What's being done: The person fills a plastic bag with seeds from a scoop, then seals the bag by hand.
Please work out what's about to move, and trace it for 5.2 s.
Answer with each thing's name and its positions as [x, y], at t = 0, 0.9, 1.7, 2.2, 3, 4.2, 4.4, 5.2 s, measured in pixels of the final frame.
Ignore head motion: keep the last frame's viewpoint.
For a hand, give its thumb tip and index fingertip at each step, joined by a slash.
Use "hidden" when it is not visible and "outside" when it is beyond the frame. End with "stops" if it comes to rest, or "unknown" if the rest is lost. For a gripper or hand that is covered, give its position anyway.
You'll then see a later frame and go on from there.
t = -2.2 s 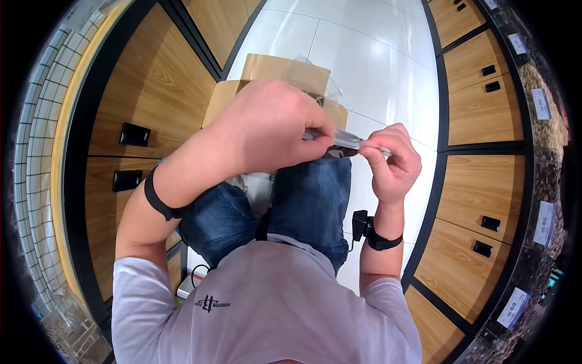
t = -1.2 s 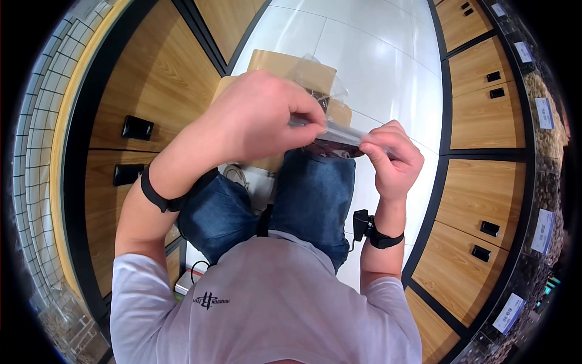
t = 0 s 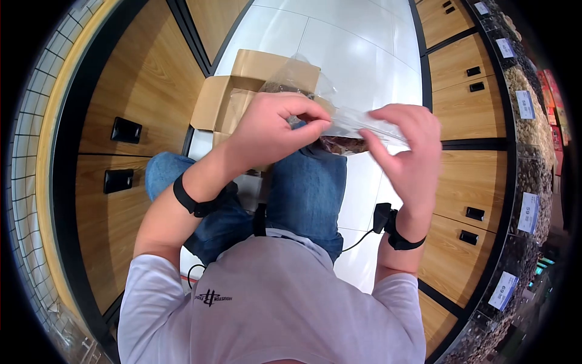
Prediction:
clear zip bag of dark red seeds: [344, 137] [329, 143] [334, 138] [336, 136] [335, 134] [333, 134] [332, 130] [329, 137]
left hand: [322, 124]/[324, 119] [322, 134]/[318, 130] [310, 122]/[311, 118] [310, 116]/[308, 112] [315, 114]/[316, 107] [325, 113]/[325, 110] [311, 101]/[315, 101] [323, 121]/[322, 112]
right hand: [377, 125]/[387, 107] [355, 135]/[357, 131] [392, 137]/[395, 134] [402, 135]/[403, 130] [379, 128]/[381, 126] [367, 128]/[365, 123] [384, 122]/[370, 117] [354, 127]/[359, 123]

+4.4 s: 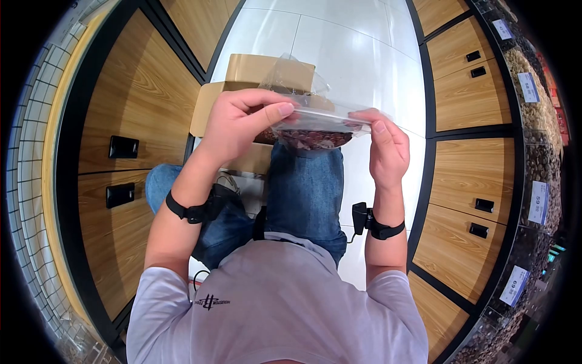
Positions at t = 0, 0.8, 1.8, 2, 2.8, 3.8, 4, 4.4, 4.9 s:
clear zip bag of dark red seeds: [314, 133] [308, 140] [310, 144] [305, 140] [300, 139] [234, 86] [226, 82] [218, 85] [229, 79]
left hand: [287, 105]/[294, 104] [301, 125]/[300, 116] [294, 121]/[290, 116] [275, 117]/[271, 113] [278, 119]/[279, 100] [165, 81]/[193, 48] [154, 52]/[173, 20] [179, 18]/outside [183, 29]/outside
right hand: [369, 118]/[354, 115] [335, 128]/[339, 123] [364, 136]/[377, 134] [365, 135]/[378, 133] [315, 122]/[321, 115] [341, 113]/[326, 114] [301, 126]/[296, 125] [277, 140]/[269, 128] [256, 151]/[248, 129]

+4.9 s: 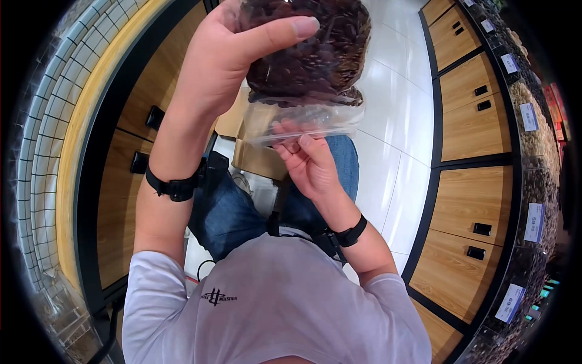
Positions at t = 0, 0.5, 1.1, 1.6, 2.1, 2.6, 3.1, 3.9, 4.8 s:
clear zip bag of dark red seeds: [306, 68] [310, 60] [300, 65] [279, 65] [263, 85] [260, 66] [278, 67] [280, 104] [344, 153]
left hand: [325, 24]/outside [329, 20]/outside [292, 34]/[287, 0] [226, 19]/[250, 12] [220, 74]/[253, 61] [219, 52]/[234, 33] [279, 47]/[263, 5] [261, 67]/[272, 60] [318, 159]/[311, 98]
right hand: [300, 136]/[295, 118] [300, 139]/[287, 114] [299, 143]/[297, 119] [306, 147]/[302, 127] [321, 158]/[312, 135] [338, 148]/[334, 116] [321, 142]/[317, 120] [339, 123]/[334, 121] [372, 151]/[378, 152]

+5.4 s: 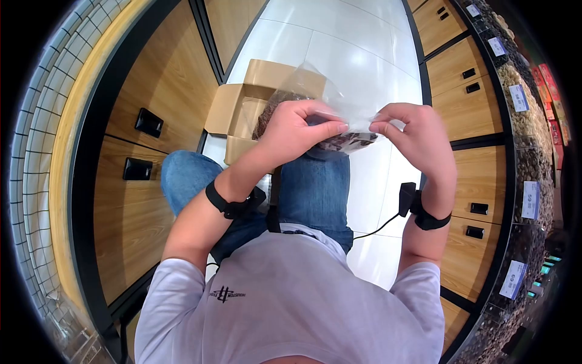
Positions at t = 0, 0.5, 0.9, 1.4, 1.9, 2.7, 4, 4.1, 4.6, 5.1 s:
clear zip bag of dark red seeds: [347, 137] [344, 141] [344, 138] [335, 136] [328, 136] [322, 135] [334, 133] [334, 133] [339, 132] [333, 132]
left hand: [342, 126]/[341, 122] [347, 124]/[345, 121] [338, 121]/[337, 118] [318, 117]/[316, 112] [307, 118]/[301, 112] [308, 121]/[310, 114] [319, 116]/[319, 112] [322, 116]/[320, 113] [307, 113]/[305, 108] [313, 116]/[311, 105]
right hand: [379, 123]/[380, 122] [362, 127]/[363, 121] [376, 125]/[377, 121] [373, 124]/[382, 120] [377, 121]/[383, 115] [330, 116]/[331, 114] [353, 117]/[355, 114] [350, 118]/[353, 116] [390, 123]/[393, 124] [366, 125]/[368, 111]

